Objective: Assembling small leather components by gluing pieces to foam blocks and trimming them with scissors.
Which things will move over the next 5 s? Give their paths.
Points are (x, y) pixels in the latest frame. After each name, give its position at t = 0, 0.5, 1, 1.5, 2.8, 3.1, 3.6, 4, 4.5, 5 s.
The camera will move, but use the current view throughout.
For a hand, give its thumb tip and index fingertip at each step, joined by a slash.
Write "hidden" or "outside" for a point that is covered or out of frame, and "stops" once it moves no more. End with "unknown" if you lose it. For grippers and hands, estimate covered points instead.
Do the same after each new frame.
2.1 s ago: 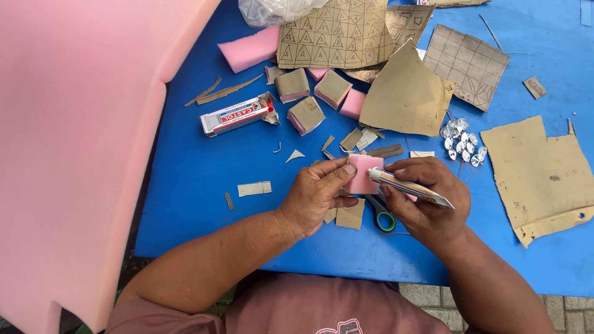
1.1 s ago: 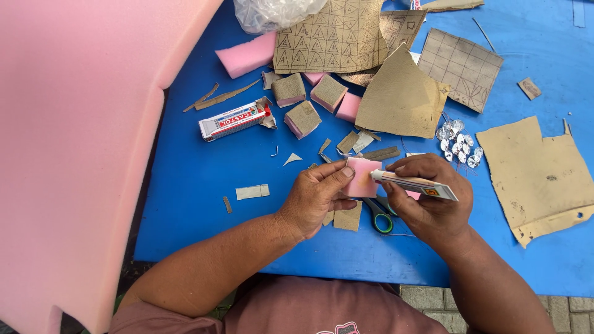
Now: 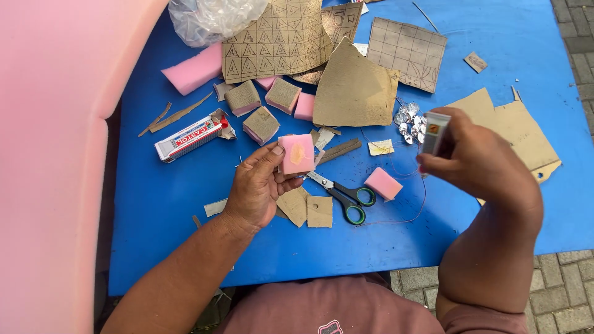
pink foam block with leather backing: (297, 154) (297, 152) (281, 146) (286, 145) (318, 169) (317, 169) (321, 169) (329, 172) (324, 170) (313, 177)
Castol glue tube: (432, 137) (443, 153) stops
small tan leather square with hole: (319, 212) (319, 212) (319, 212) (328, 211) (333, 180) (333, 178) (327, 182) (332, 186) (328, 178) hidden
left hand: (279, 150)/(288, 141) (279, 148)/(287, 139) (265, 141)/(273, 134) (272, 140)/(279, 134) (316, 170)/(325, 163) (316, 171)/(323, 164) (326, 182)/(323, 160) (331, 196)/(319, 153) (319, 173)/(318, 170) (305, 161)/(312, 153)
right hand: (423, 164)/(432, 119) (464, 127)/(473, 114) (327, 194)/(320, 189) (328, 218)/(322, 208) (335, 175)/(336, 162) (335, 173)/(337, 160) (333, 174)/(340, 156) (327, 182)/(331, 159) (319, 194)/(323, 153) (316, 192)/(316, 153)

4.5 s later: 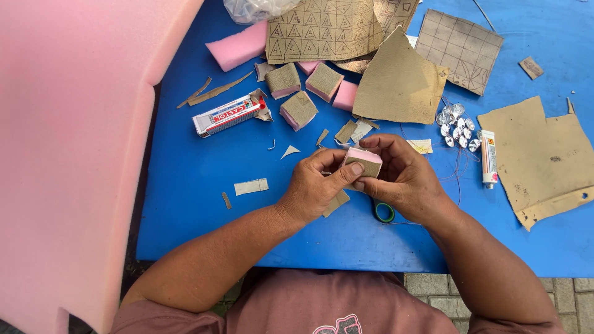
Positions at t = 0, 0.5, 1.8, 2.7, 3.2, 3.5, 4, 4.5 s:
pink foam block with leather backing: (362, 161) (349, 167) (364, 155) (366, 151) (369, 154) (373, 160) (374, 170) (371, 170)
Castol glue tube: (488, 159) (488, 159) (488, 159) (488, 159) (490, 157) (554, 118) (432, 189) (423, 200)
small tan leather square with hole: (364, 170) hidden (368, 174) (363, 171) (360, 169) (366, 178) (373, 191) (367, 190)
left hand: (358, 163)/(354, 160) (344, 149)/(350, 142) (353, 166)/(360, 150) (347, 167)/(364, 156) (351, 172)/(359, 151) (354, 180)/(362, 164) (357, 191)/(365, 182) (354, 187)/(370, 182)
right hand: (354, 184)/(362, 143) (353, 181)/(363, 140) (379, 161)/(387, 160) (371, 173)/(379, 166) (482, 162)/(506, 155) (538, 129)/(559, 100) (411, 196)/(436, 179) (403, 198)/(415, 196)

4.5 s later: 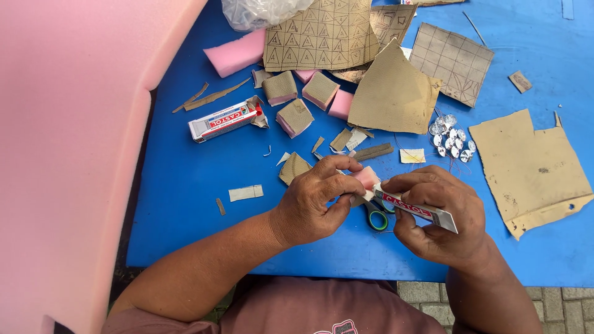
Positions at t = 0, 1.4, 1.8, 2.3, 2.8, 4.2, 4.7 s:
pink foam block with leather backing: (366, 178) (360, 177) (353, 181) (300, 101) (294, 102) stops
Castol glue tube: (416, 209) (385, 178) (394, 181) (456, 160) (492, 165) (471, 171) (471, 171)
small tan leather square with hole: (361, 198) (362, 192) (352, 193) (306, 96) (294, 94) stops
rectangular tan leather piece: (294, 169) (294, 169) (294, 169) (294, 169) (294, 169) (301, 195) (313, 164)
black and green scissors: (375, 212) (375, 212) (375, 212) (375, 212) (375, 212) (349, 199) (454, 156)
left hand: (348, 195)/(364, 190) (357, 188)/(356, 170) (347, 186)/(354, 168) (280, 96)/(252, 66) (301, 129)/(285, 80) (301, 181)/(298, 174) (302, 156)/(315, 148)
right hand: (396, 207)/(408, 204) (370, 191)/(370, 173) (381, 195)/(376, 167) (433, 167)/(436, 141) (475, 171)/(492, 157) (350, 206)/(368, 196) (440, 166)/(444, 141)

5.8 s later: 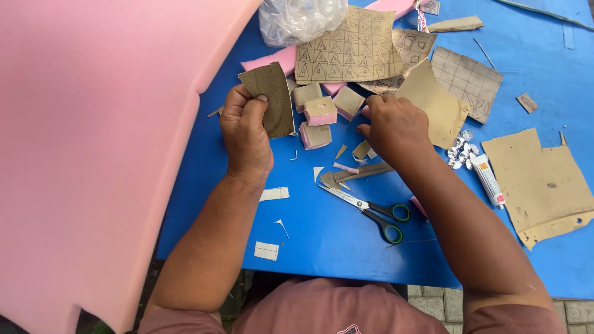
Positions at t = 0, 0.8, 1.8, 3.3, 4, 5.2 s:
rectangular tan leather piece: (270, 98) (329, 140) (370, 164) (372, 183) (375, 190) (368, 173)
plain pink foam block: (367, 111) (360, 149) (378, 141) (385, 161) (377, 166) (353, 158)
left hand: (265, 98)/(263, 95) (325, 128)/(324, 129) (360, 155)/(349, 158) (361, 165)/(370, 157) (380, 183)/(376, 159) (366, 173)/(358, 158)
right hand: (364, 126)/(371, 107) (364, 162)/(364, 136) (379, 160)/(389, 139) (399, 174)/(401, 168) (397, 172)/(395, 168) (368, 179)/(368, 145)

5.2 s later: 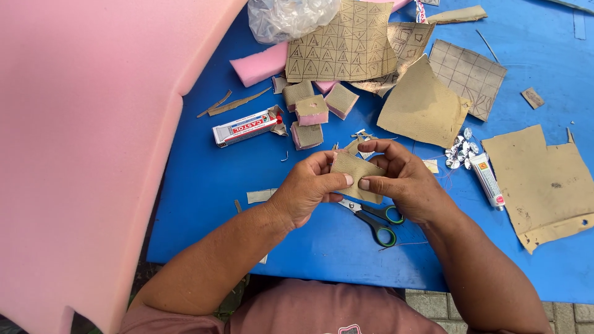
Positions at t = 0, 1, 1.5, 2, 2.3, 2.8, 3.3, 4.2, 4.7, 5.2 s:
rectangular tan leather piece: (357, 177) (368, 174) (366, 195) (386, 175) stops
black and green scissors: (365, 212) (365, 212) (365, 212) (365, 212) (362, 212) (371, 222) (377, 197) (385, 192) (367, 199) (365, 203)
plain pink foam block: (342, 161) (350, 169) (366, 176) (335, 162) (322, 155) (318, 154) (339, 174) (341, 177) (341, 178) (334, 168)
left hand: (355, 177)/(348, 161) (357, 180)/(351, 157) (350, 174)/(364, 166) (324, 146)/(332, 143) (328, 148)/(326, 135) (320, 151)/(325, 127) (345, 174)/(348, 153) (347, 179)/(350, 151) (349, 180)/(351, 155) (338, 167)/(340, 144)
right hand: (359, 183)/(359, 147) (381, 181)/(386, 164) (386, 181)/(380, 183) (386, 178)/(391, 170) (380, 233)/(398, 221) (402, 245)/(407, 235) (367, 242)/(384, 227) (369, 234)/(377, 226) (353, 236)/(380, 233) (356, 243)/(377, 231)

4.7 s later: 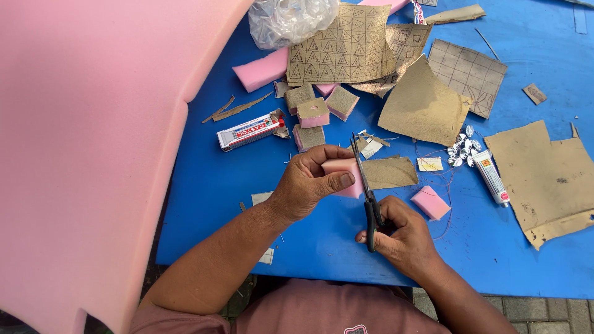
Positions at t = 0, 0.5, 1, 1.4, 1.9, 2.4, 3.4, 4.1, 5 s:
black and green scissors: (368, 197) (367, 201) (377, 192) (383, 192) (371, 194) (372, 194) (380, 191) (364, 193) (379, 192)
plain pink foam block: (343, 177) (336, 168) (337, 163) (335, 155) (335, 151) (338, 161) (334, 155) (338, 166) (338, 160)
left hand: (351, 179)/(353, 154) (339, 167)/(341, 144) (337, 162)/(336, 141) (337, 165)/(340, 133) (334, 157)/(331, 134) (346, 169)/(340, 153) (342, 159)/(331, 128) (335, 155)/(344, 141) (335, 160)/(329, 133)
right hand: (357, 235)/(384, 231) (360, 241)/(380, 230) (368, 230)/(387, 232) (370, 229)/(379, 221) (361, 232)/(377, 225) (361, 232)/(378, 226) (366, 228)/(373, 224) (354, 234)/(378, 219) (365, 228)/(373, 221)

